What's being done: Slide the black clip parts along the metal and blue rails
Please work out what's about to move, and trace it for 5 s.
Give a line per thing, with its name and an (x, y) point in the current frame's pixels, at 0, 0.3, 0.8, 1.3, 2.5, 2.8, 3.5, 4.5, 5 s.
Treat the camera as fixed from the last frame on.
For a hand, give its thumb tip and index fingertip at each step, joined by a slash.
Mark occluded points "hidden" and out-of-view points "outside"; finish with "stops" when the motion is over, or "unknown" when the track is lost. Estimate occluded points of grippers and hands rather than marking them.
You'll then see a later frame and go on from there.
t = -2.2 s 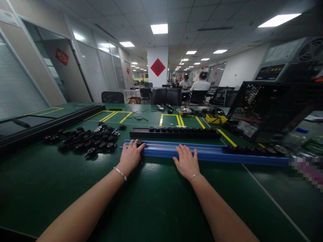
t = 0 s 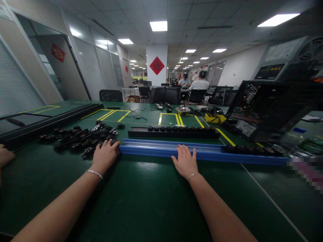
black clip with metal insert: (227, 149) (227, 149) (227, 149) (227, 149) (227, 149) (224, 148) (220, 148) (212, 147) (206, 147)
left hand: (117, 148)/(119, 142) (113, 147)/(116, 142) (115, 149)/(115, 144) (110, 146)/(114, 144) (148, 148)/(148, 141) stops
right hand: (174, 155)/(176, 149) (173, 155)/(176, 149) (173, 156)/(176, 149) (173, 156)/(176, 148) (223, 150)/(231, 144) (221, 151)/(229, 144) (218, 150)/(222, 145) (212, 149)/(213, 145) (207, 148)/(207, 145)

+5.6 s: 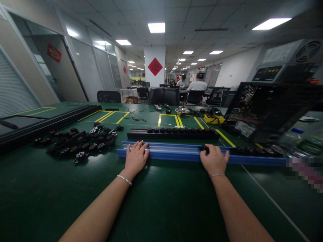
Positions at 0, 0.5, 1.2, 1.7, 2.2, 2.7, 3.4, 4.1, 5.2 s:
black clip with metal insert: (205, 149) (200, 148) (196, 149) (192, 149) (189, 148) (184, 148) (177, 148) (174, 147) (165, 147)
right hand: (205, 151)/(205, 146) (201, 151)/(200, 145) (197, 151)/(197, 145) (194, 151)/(193, 145) (189, 152)/(190, 144) (186, 153)/(187, 146) (182, 156)/(181, 149) (181, 158)/(178, 148) (187, 159)/(182, 147)

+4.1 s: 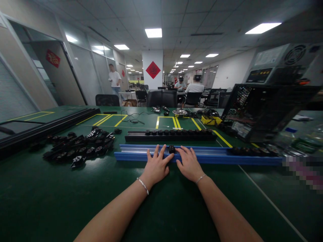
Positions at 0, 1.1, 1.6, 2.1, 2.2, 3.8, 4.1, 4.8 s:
black clip with metal insert: (172, 149) (163, 149) (157, 149) (150, 149) (148, 149) (126, 148) (124, 148) (117, 147)
left hand: (169, 168)/(174, 154) (167, 162)/(169, 150) (161, 161)/(163, 149) (153, 160)/(155, 149) (151, 160)/(154, 149) (128, 159)/(131, 149) (127, 159)/(128, 148) (124, 158)/(123, 148)

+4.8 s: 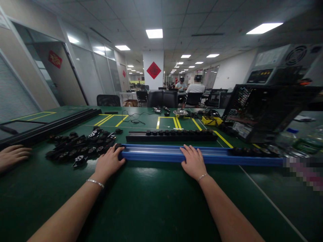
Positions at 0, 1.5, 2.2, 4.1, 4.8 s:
black clip with metal insert: (119, 147) (103, 159) stops
black clip with metal insert: (233, 151) (233, 151) (230, 152) (220, 152) (211, 150)
left hand: (125, 158)/(124, 148) (155, 157)/(152, 146) (162, 157)/(159, 147) stops
right hand: (186, 160)/(181, 149) (185, 160)/(180, 149) (227, 153)/(238, 148) (218, 152)/(221, 149) (212, 151)/(213, 149)

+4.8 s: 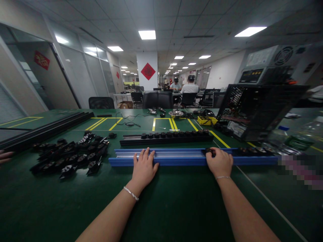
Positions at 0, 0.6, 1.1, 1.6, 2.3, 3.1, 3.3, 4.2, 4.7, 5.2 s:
black clip with metal insert: (208, 152) (204, 152) (197, 152) (192, 152) (182, 152) (176, 152) (174, 153) (170, 152) (169, 152) (165, 152)
right hand: (209, 152)/(210, 150) (207, 153)/(206, 149) (202, 154)/(200, 151) (199, 155)/(195, 151) (190, 158)/(186, 151) (184, 161)/(180, 151) (182, 162)/(178, 151) (178, 165)/(174, 151) (178, 166)/(171, 151) (176, 168)/(168, 151)

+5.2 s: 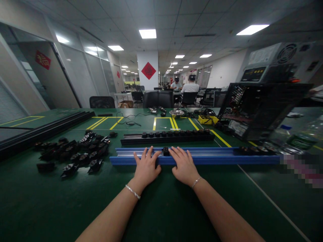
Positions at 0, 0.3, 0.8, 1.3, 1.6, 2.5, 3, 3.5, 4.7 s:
black clip with metal insert: (166, 151) (165, 152) (161, 151) (158, 151) (156, 151) (146, 151) (145, 151) hidden (126, 151)
left hand: (158, 165)/(160, 153) (162, 169)/(167, 156) (163, 167)/(166, 153) (160, 165)/(164, 153) (159, 164)/(161, 152) (149, 164)/(152, 152) (146, 164)/(149, 152) unknown

